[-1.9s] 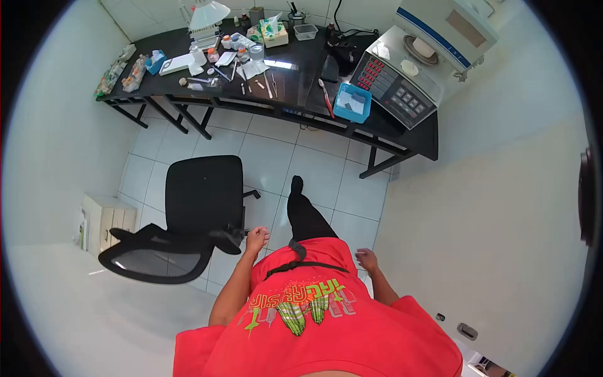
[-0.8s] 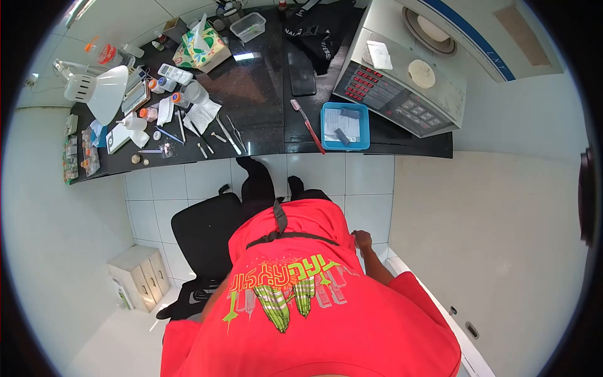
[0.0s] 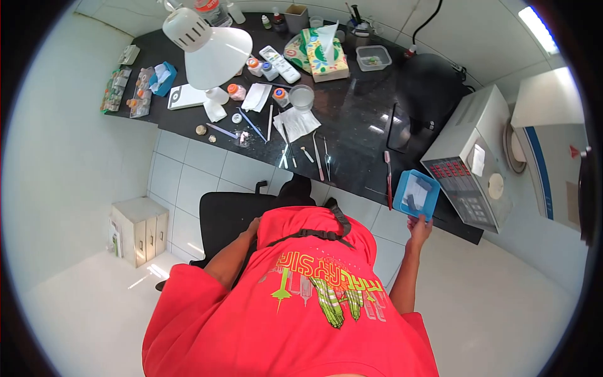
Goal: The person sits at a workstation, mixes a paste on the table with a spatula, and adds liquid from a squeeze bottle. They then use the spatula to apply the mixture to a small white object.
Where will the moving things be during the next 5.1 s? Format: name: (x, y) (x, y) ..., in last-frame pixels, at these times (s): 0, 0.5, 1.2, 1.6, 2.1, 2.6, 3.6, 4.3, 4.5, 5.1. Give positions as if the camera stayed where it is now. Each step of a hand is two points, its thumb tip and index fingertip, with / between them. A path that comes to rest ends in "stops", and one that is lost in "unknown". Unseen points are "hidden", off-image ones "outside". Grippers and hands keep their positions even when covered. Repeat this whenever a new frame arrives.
blue plastic basket: (416, 195) (388, 136) (365, 111) stops
left hand: (271, 222)/(269, 219) (277, 231)/(276, 227) (274, 234)/(271, 230) (275, 217)/(275, 216) (282, 204)/(282, 202) (259, 196)/(260, 196) (276, 189)/(275, 187) (284, 216)/(281, 212) (284, 216)/(278, 213) (283, 222)/(278, 231)
right hand: (421, 214)/(423, 211) (397, 159)/(399, 153) (380, 192)/(380, 183) (377, 236)/(374, 229) (356, 222)/(356, 220) (354, 234)/(359, 233) (355, 246)/(355, 246) (356, 259)/(357, 259) (359, 258)/(359, 258) (364, 256)/(365, 256)

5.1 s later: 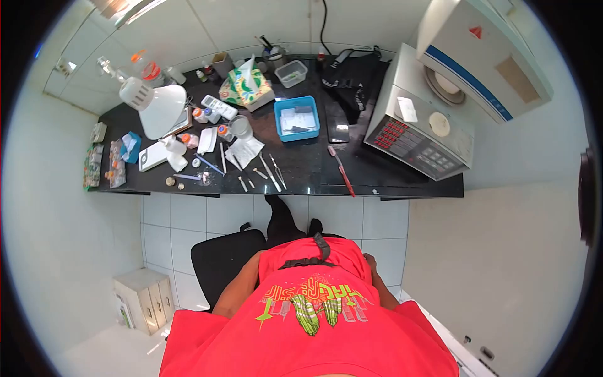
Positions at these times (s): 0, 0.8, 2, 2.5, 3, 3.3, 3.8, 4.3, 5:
left hand: (265, 248)/(265, 258) (297, 248)/(274, 240) (277, 240)/(273, 236) (248, 228)/(235, 216) (224, 228)/(219, 212) (224, 226)/(226, 211) (219, 225)/(220, 214) (208, 222)/(213, 220) (198, 226)/(202, 222)
right hand: (355, 254)/(356, 255) (349, 243)/(349, 243) (353, 226)/(351, 225) (320, 229)/(325, 233) (295, 232)/(315, 229) (309, 236)/(317, 239) (300, 236)/(308, 235) (197, 203)/(191, 198) (184, 191)/(179, 184)

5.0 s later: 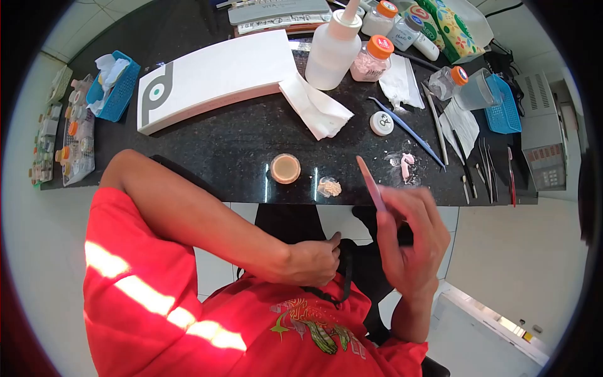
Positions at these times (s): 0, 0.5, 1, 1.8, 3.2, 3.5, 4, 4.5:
lavender mixing spatula: (374, 191) (366, 219) (359, 216) (350, 217) (347, 215) (345, 215) (348, 215) (358, 214)
left hand: (317, 270)/(323, 258) (304, 289)/(312, 276) unknown
right hand: (384, 210)/(380, 188) (368, 230)/(369, 206) (361, 228)/(360, 202) (362, 232)/(355, 206) (354, 238)/(347, 210) (348, 240)/(344, 210) (359, 238)/(344, 214) (365, 231)/(359, 202)

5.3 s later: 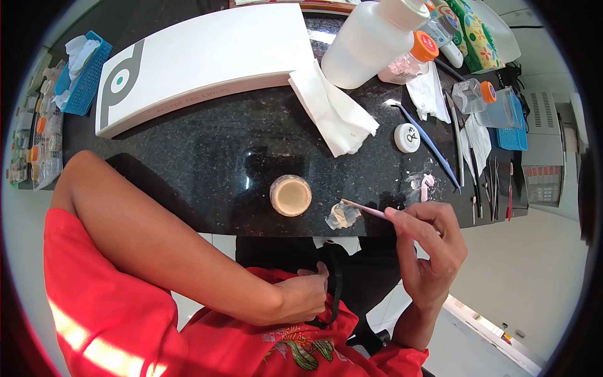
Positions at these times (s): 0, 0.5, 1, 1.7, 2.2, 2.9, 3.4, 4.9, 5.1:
lavender mixing spatula: (382, 215) (375, 213) (372, 213) (383, 211) (376, 232) (365, 236) (367, 237) (373, 237) (368, 239)
right hand: (401, 232)/(392, 208) (400, 226)/(387, 203) (399, 219)/(383, 202) (406, 226)/(397, 205) (393, 250)/(389, 226) (380, 259)/(377, 236) (373, 260)/(373, 236) (384, 258)/(381, 232) (381, 260)/(377, 234)

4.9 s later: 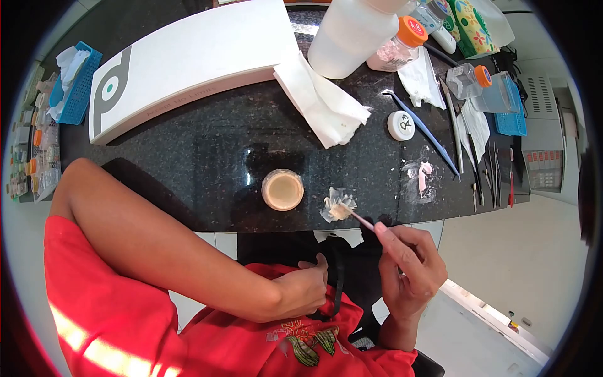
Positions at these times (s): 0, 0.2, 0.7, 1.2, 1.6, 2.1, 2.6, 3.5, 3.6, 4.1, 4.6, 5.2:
lavender mixing spatula: (373, 228) (368, 231) (369, 229) (376, 230) (376, 228) (380, 230) (345, 184) (355, 179) (355, 179) (355, 179) (355, 179) (355, 186)
left hand: (299, 293)/(297, 279) (297, 293)/(301, 277) (295, 293)/(300, 278) (296, 293)/(303, 276) (294, 292)/(302, 275) (295, 289)/(301, 272) (298, 283)/(304, 268) (301, 281)/(315, 270) unknown
right hand: (384, 250)/(379, 223) (381, 252)/(374, 225) (375, 251)/(373, 225) (382, 251)/(378, 227) (384, 253)/(378, 224) (393, 250)/(387, 223) (376, 222)/(376, 182) unknown

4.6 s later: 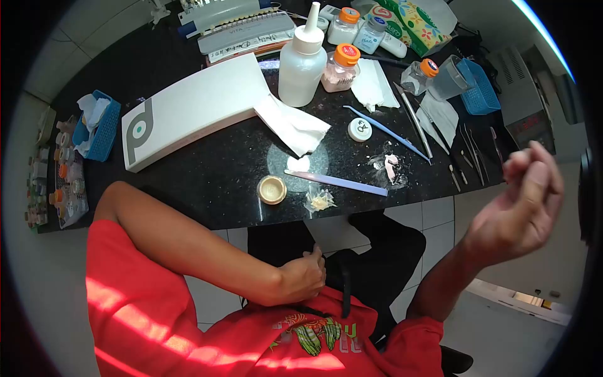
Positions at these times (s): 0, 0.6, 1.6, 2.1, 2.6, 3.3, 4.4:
lavender mixing spatula: (336, 182) (333, 186) (510, 105) hidden hidden hidden hidden
right hand: (536, 168)/(534, 144) (363, 207)/(358, 185) (525, 122)/(521, 109) (480, 63)/(486, 67) (483, 61)/(487, 67) (482, 56)/(482, 64) (495, 61)/(493, 68)

